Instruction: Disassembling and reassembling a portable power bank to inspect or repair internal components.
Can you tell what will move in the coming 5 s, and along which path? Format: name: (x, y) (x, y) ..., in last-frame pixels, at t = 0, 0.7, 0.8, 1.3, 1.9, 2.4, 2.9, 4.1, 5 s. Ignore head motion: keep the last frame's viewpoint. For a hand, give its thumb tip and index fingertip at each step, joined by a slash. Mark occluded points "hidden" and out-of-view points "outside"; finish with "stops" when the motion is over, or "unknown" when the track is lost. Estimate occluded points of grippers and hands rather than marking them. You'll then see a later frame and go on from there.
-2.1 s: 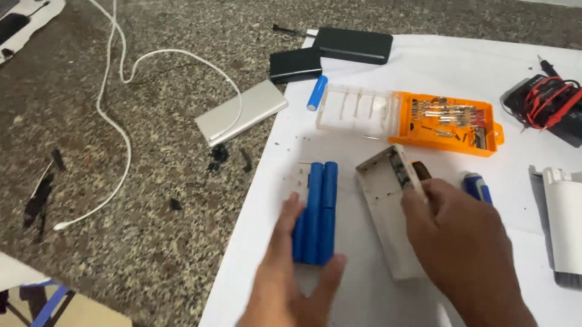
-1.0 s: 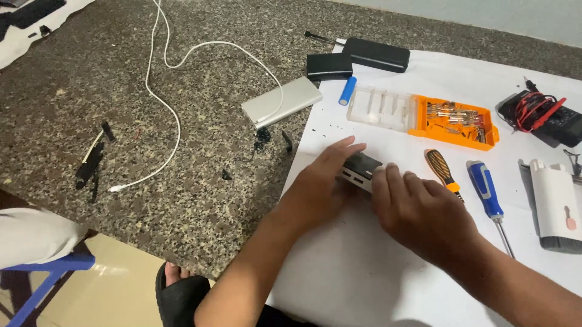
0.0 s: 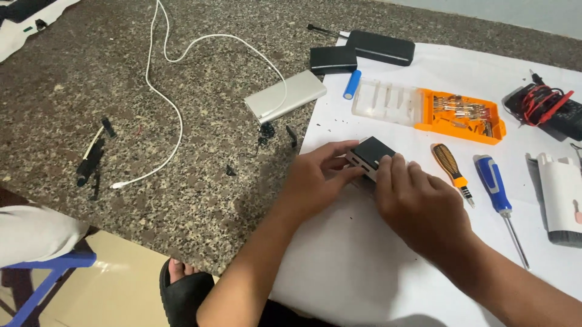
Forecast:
white power bank case with black panel: (375, 162) (373, 165) (372, 164) (372, 160) (399, 182) (394, 182) (397, 184) (404, 187) (398, 186)
blue battery pack on white backing plate: (369, 177) hidden hidden hidden (396, 210) (397, 207) hidden (381, 194) hidden
left hand: (363, 172)/(357, 143) (357, 183)/(356, 157) (359, 182)/(356, 154) (367, 178)/(364, 159) (362, 180)/(363, 162) (364, 187)/(364, 164) (359, 184)/(360, 160) (343, 167)/(353, 144) (363, 163)/(362, 155)
right hand: (387, 180)/(387, 166) (378, 194)/(380, 170) (380, 192)/(379, 168) (378, 190)/(380, 166) (421, 172)/(429, 150) (387, 213)/(398, 164) (392, 216)/(405, 166) (404, 221)/(427, 176) (389, 209)/(401, 169)

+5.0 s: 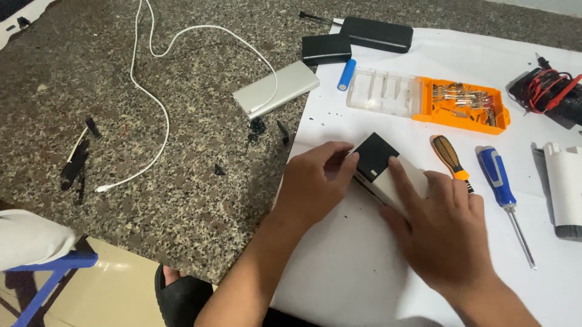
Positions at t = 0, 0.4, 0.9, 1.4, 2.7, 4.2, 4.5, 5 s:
white power bank case with black panel: (391, 182) (397, 181) (396, 176) (398, 175) (391, 175) (394, 180) (398, 185) (417, 194)
left hand: (354, 158)/(353, 150) (390, 136)/(363, 162) (391, 134)/(371, 146) (391, 132)/(366, 153) (373, 134)/(347, 165) (382, 134)/(346, 162) (384, 140)/(362, 169) (376, 148)/(387, 142)
right hand: (383, 206)/(395, 163) (385, 208)/(395, 164) (383, 205)/(387, 163) (385, 199)/(390, 157) (381, 204)/(378, 160) (374, 216)/(394, 158) (391, 213)/(419, 156) (437, 236)/(425, 190)

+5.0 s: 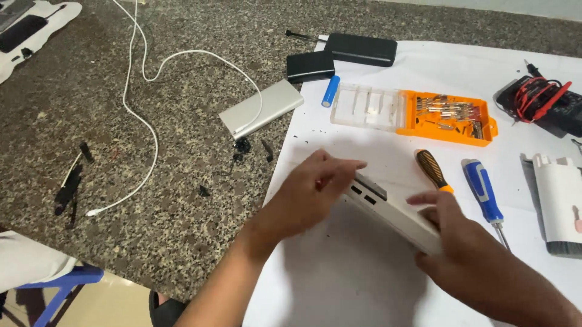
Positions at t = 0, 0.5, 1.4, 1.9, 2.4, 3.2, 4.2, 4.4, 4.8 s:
white power bank case with black panel: (398, 216) (405, 208) (396, 178) (391, 175) (389, 177) (353, 196) (353, 195) (352, 196) (374, 187)
left hand: (351, 172)/(366, 163) (351, 192)/(351, 183) (373, 126)/(368, 143) (379, 139)/(373, 145) (403, 140)/(411, 142) (311, 119)/(344, 147) (318, 112)/(355, 150) (318, 111)/(355, 147) (404, 148)/(379, 141)
right hand: (423, 259)/(411, 209) (439, 211)/(432, 192) (422, 171)/(402, 172) (408, 174)/(399, 162) (402, 182)/(398, 169) (356, 226)/(365, 190) (358, 227)/(363, 180) (354, 226)/(360, 181) (399, 191)/(399, 221)

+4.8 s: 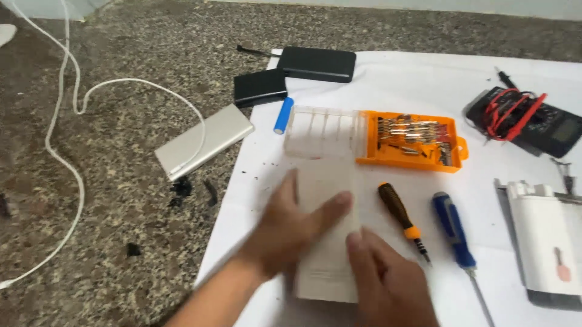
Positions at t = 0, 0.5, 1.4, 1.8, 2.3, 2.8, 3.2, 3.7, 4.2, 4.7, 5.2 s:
white power bank case with black panel: (327, 229) (305, 227) (302, 233) (302, 233) (307, 235) (321, 272) (323, 280) (314, 292) (304, 299) (321, 290) (314, 295)
white and black cleaning brush: (546, 245) (546, 245) (546, 245) (546, 245) (539, 236) (431, 226) (394, 224) (357, 270) (363, 246) (366, 237) (355, 238)
left hand: (348, 195)/(329, 176) (331, 209)/(293, 164) (224, 157)/(207, 135) (263, 163)/(263, 142) (330, 239)/(330, 200) (335, 228)/(350, 196) (324, 249)/(352, 200) (312, 245)/(351, 201) (321, 244)/(360, 208) (320, 247)/(353, 199) (318, 245)/(354, 198)
right hand: (354, 236)/(356, 272) (472, 192)/(473, 184) (446, 188)/(444, 169) outside (493, 210)/(549, 189) (430, 227)/(469, 160) (396, 226)/(439, 184) (344, 280)/(354, 217) (363, 248)/(383, 186) (362, 245)/(405, 184) (361, 230)/(389, 176)

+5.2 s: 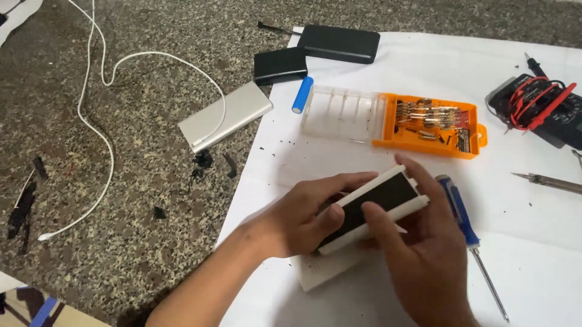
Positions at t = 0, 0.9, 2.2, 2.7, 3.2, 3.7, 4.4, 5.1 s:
white power bank case with black panel: (329, 262) (368, 232) (332, 220) (332, 250) (334, 233) (333, 206) (335, 208) (333, 214)
white and black cleaning brush: (373, 211) (481, 174) (503, 176) (469, 180) (472, 181) (426, 210) (392, 223) (389, 217)
left hand: (340, 212)/(373, 175) (344, 276)/(379, 193) (350, 214)/(361, 190) (357, 260)/(364, 223) (357, 206)/(353, 187) (320, 156)/(328, 143) (303, 145)/(331, 140) (323, 156)/(339, 147)
right hand: (378, 205)/(410, 155) (532, 168)/(518, 167) (556, 179)/(543, 165) (486, 169)/(479, 144) (500, 174)/(497, 138) (406, 213)/(429, 215) (359, 233)/(385, 199) (377, 229)/(411, 225)

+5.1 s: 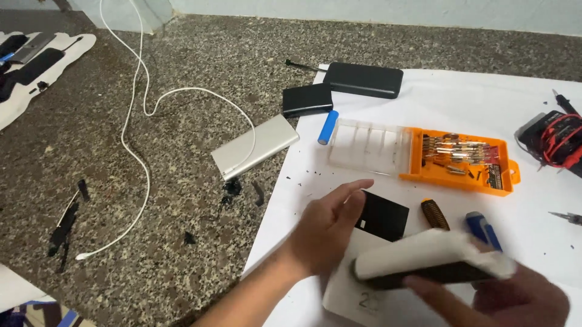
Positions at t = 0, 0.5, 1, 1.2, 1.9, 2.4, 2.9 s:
white power bank case with black panel: (366, 253) (360, 267) stops
white and black cleaning brush: (429, 262) (451, 234) (464, 225) (496, 216) (546, 202) (562, 201) (581, 204)
left hand: (358, 195)/(371, 185) (290, 163)/(290, 153) (336, 208)/(332, 180) (340, 214)/(337, 181) (319, 194)/(335, 181) (330, 138)/(331, 128) (336, 126)/(325, 114)
right hand: (413, 271)/(450, 269) (432, 243)/(459, 231) (446, 234)/(472, 226) (484, 218)/(513, 210) (553, 236)/(555, 194) (560, 245)/(572, 195) (579, 201)/outside

